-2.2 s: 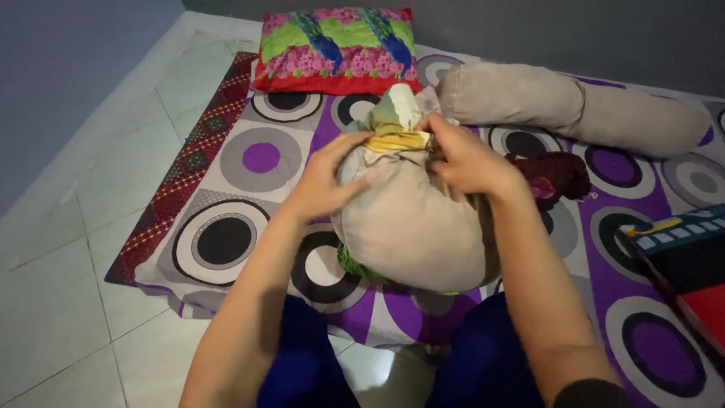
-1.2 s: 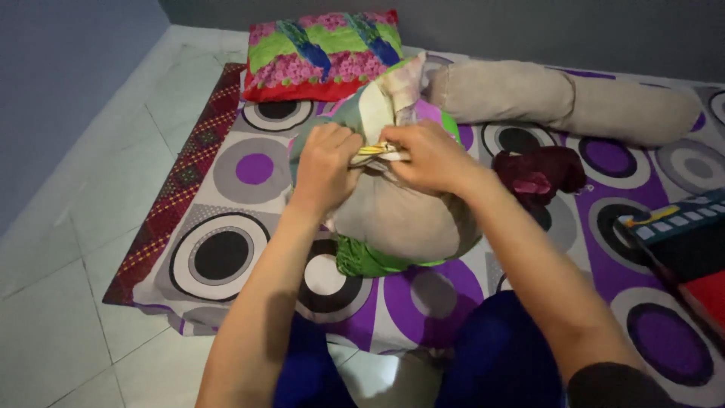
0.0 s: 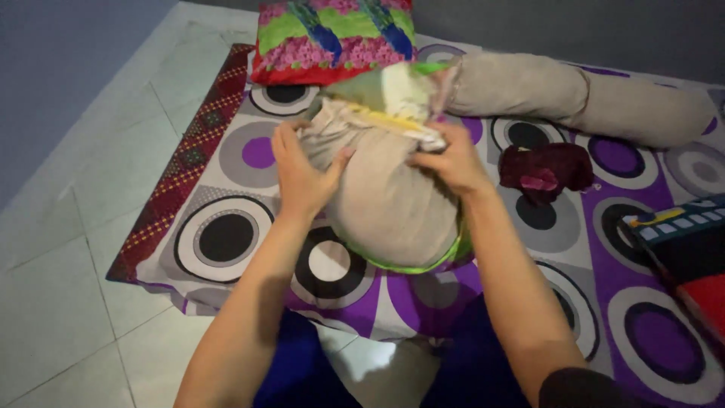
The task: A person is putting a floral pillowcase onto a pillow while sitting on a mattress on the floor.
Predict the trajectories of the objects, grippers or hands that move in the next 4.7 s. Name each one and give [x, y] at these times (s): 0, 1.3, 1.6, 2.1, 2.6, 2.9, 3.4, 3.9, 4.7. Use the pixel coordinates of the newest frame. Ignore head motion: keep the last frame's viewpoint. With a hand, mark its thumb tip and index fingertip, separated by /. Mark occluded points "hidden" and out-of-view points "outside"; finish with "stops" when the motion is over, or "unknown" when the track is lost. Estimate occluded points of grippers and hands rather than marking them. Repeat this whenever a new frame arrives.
beige pillow: [391, 198] [486, 219] [497, 236] [488, 255] [470, 229] [473, 240] [480, 230] [477, 238] [428, 223]
green floral pillowcase: [385, 104] [399, 213] [402, 228] [399, 228] [398, 213] [389, 216] [402, 199] [420, 194] [444, 166]
left hand: [348, 148]/[315, 127] [459, 211]/[444, 172] [469, 218]/[465, 191] [512, 221]/[465, 185] [431, 190]/[431, 168] [474, 194]/[471, 178] [454, 183]/[454, 186] [487, 201]/[471, 180] [419, 189]/[424, 181]
right hand: [403, 162]/[409, 140] [504, 129]/[494, 116] [525, 152]/[510, 144] [508, 175]/[514, 163] [493, 165]/[508, 140] [481, 162]/[481, 141] [507, 171]/[519, 154] [490, 173]/[503, 185] [475, 224]/[484, 236]

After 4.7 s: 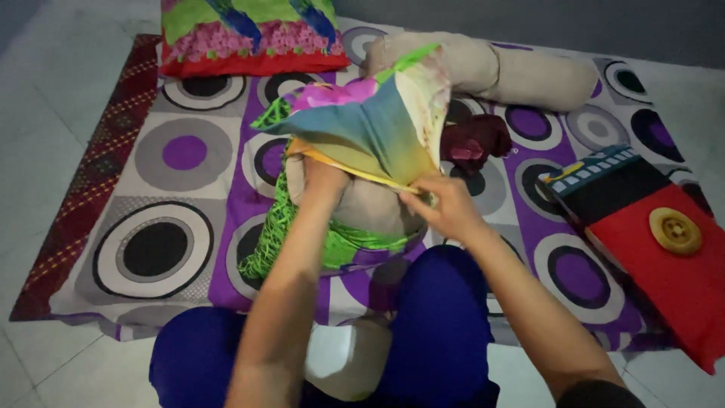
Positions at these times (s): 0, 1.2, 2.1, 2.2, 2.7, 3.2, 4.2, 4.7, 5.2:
beige pillow: [362, 202] hidden [291, 242] [293, 221] [294, 213] [286, 188] [310, 218] [233, 203] [265, 194]
green floral pillowcase: [362, 142] [247, 210] [265, 177] [272, 165] [307, 141] [239, 112] [209, 181] [153, 155] [175, 115]
left hand: [349, 169]/[354, 161] [297, 300]/[310, 279] [333, 253]/[336, 239] [329, 235]/[336, 221] [250, 188]/[240, 152] [248, 132]/[243, 92] [312, 289]/[331, 253] [141, 188]/[129, 140] [210, 134]/[167, 94]
right hand: [400, 194]/[410, 205] [367, 179]/[370, 189] [374, 179]/[376, 174] [395, 179]/[399, 167] [411, 99]/[407, 117] [322, 153]/[314, 83] [267, 85]/[269, 86] [233, 110]/[218, 99] [270, 37]/[261, 47]

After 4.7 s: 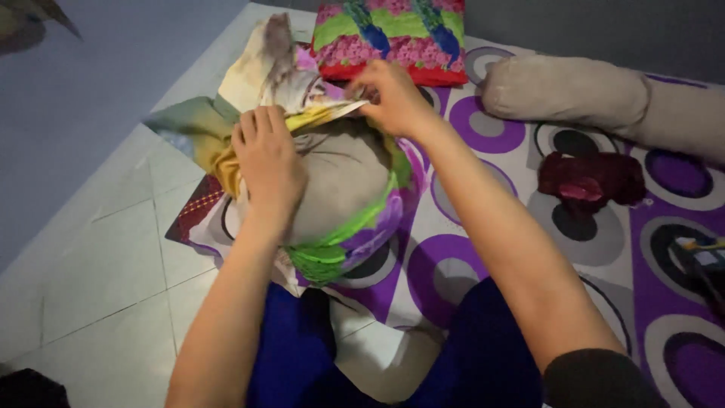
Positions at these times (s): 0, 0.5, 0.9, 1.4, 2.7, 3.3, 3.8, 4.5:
beige pillow: [334, 181] [361, 177] [380, 193] [378, 189] [443, 161] [455, 182] [465, 183] [415, 187]
green floral pillowcase: [289, 130] [313, 101] [415, 140] [418, 131] [407, 102] [431, 109] [459, 114] [473, 175]
left hand: [275, 153]/[278, 116] [332, 121]/[312, 85] [350, 150]/[336, 124] [361, 137]/[328, 79] [319, 114]/[316, 92] [418, 158]/[395, 134] [425, 175]/[397, 91] [373, 163]/[383, 155]
right hand: [353, 107]/[344, 96] [397, 49]/[389, 56] [397, 146]/[399, 139] [405, 167]/[410, 143] [508, 108]/[514, 105] [490, 144]/[507, 112] [517, 114]/[535, 108] [482, 166]/[498, 153]

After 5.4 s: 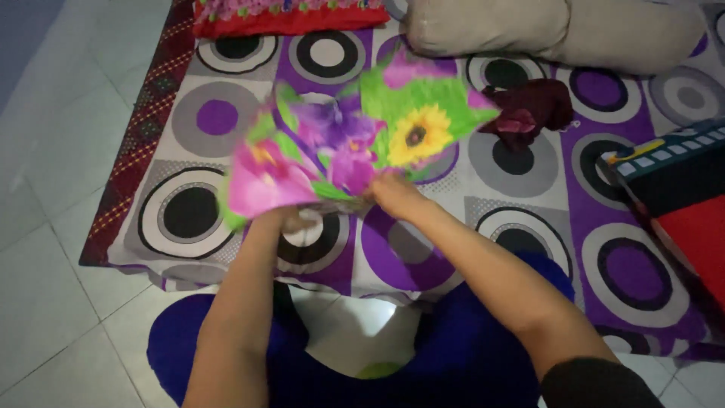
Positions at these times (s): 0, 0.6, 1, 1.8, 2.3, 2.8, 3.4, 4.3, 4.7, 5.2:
beige pillow: [323, 210] hidden hidden hidden [327, 150] [310, 158] [324, 124] [373, 119] [416, 103] [472, 92]
green floral pillowcase: [357, 142] [363, 147] [369, 158] [365, 149] [369, 93] [352, 109] [372, 94] [425, 90] [473, 82] [514, 105]
left hand: [312, 180]/[284, 162] [293, 152]/[274, 134] [322, 181]/[266, 165] [253, 159]/[267, 162] [358, 150]/[340, 132] [360, 143]/[316, 142] [350, 127]/[344, 106] [441, 148]/[428, 97] [498, 109]/[507, 93] [496, 110]/[514, 89]
right hand: [370, 191]/[366, 198] [315, 221]/[309, 170] [343, 211]/[347, 176] [363, 199]/[366, 157] [418, 89]/[431, 103] [393, 124]/[393, 143] [439, 95]/[441, 124] [491, 97]/[499, 99] [547, 106]/[548, 114] [602, 116]/[610, 95]

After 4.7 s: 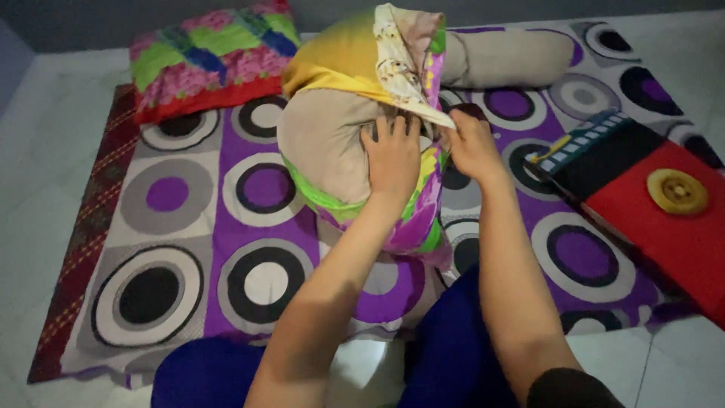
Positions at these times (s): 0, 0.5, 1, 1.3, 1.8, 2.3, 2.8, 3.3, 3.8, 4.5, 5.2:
beige pillow: [340, 145] [384, 127] [378, 145] [391, 143] [389, 137] [409, 124] [410, 121] [376, 132] [357, 162] [301, 227] [277, 265]
green floral pillowcase: [385, 119] [426, 131] [419, 131] [426, 133] [414, 142] [435, 144] [438, 142] [416, 120] [352, 67] [314, 163] [305, 222]
left hand: [410, 137]/[413, 123] [409, 138]/[418, 118] [451, 144]/[453, 119] [436, 133]/[437, 130] [435, 128]/[439, 116] [488, 139]/[489, 124] [453, 88]/[446, 90] [446, 74]/[437, 77] [399, 35]/[383, 26] [256, 156]/[252, 134] [208, 238]/[196, 228]
right hand: [450, 127]/[453, 134] [497, 127]/[496, 109] [471, 113]/[476, 120] [494, 95]/[499, 106] [479, 87]/[461, 96] [505, 95]/[482, 101] [507, 79]/[496, 82] [458, 66]/[459, 82] [395, 109]/[421, 89] [343, 187]/[341, 133] [348, 181]/[348, 160]

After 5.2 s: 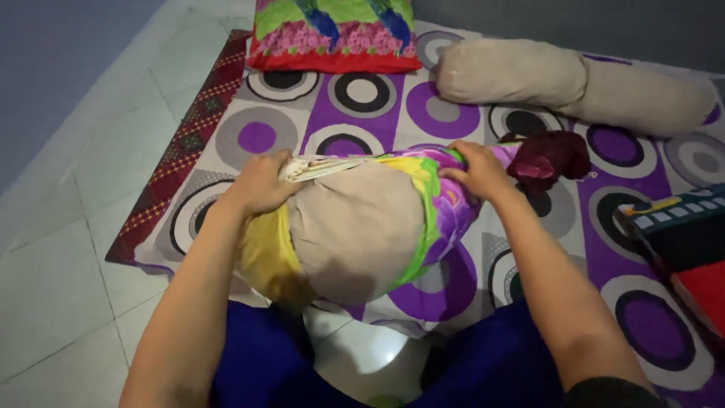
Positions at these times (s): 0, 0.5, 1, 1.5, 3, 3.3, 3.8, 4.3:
beige pillow: [353, 229] [358, 251] [376, 296] [385, 267] [354, 194] [360, 198] [372, 179] [385, 185]
green floral pillowcase: [391, 198] [388, 207] [396, 233] [411, 212] [408, 192] [402, 200] [403, 190] [399, 187]
left hand: [308, 183]/[297, 172] [295, 215]/[303, 198] [333, 226]/[324, 215] [318, 180]/[324, 181] [335, 166]/[305, 176] [335, 167]/[326, 165] [342, 154]/[343, 148] [374, 175]/[374, 165]
right hand: [441, 173]/[447, 152] [455, 146]/[480, 135] [466, 130]/[477, 138] [522, 133]/[534, 138] [453, 158]/[473, 126] [394, 197]/[395, 174] [381, 214]/[366, 180] [369, 204]/[379, 206]

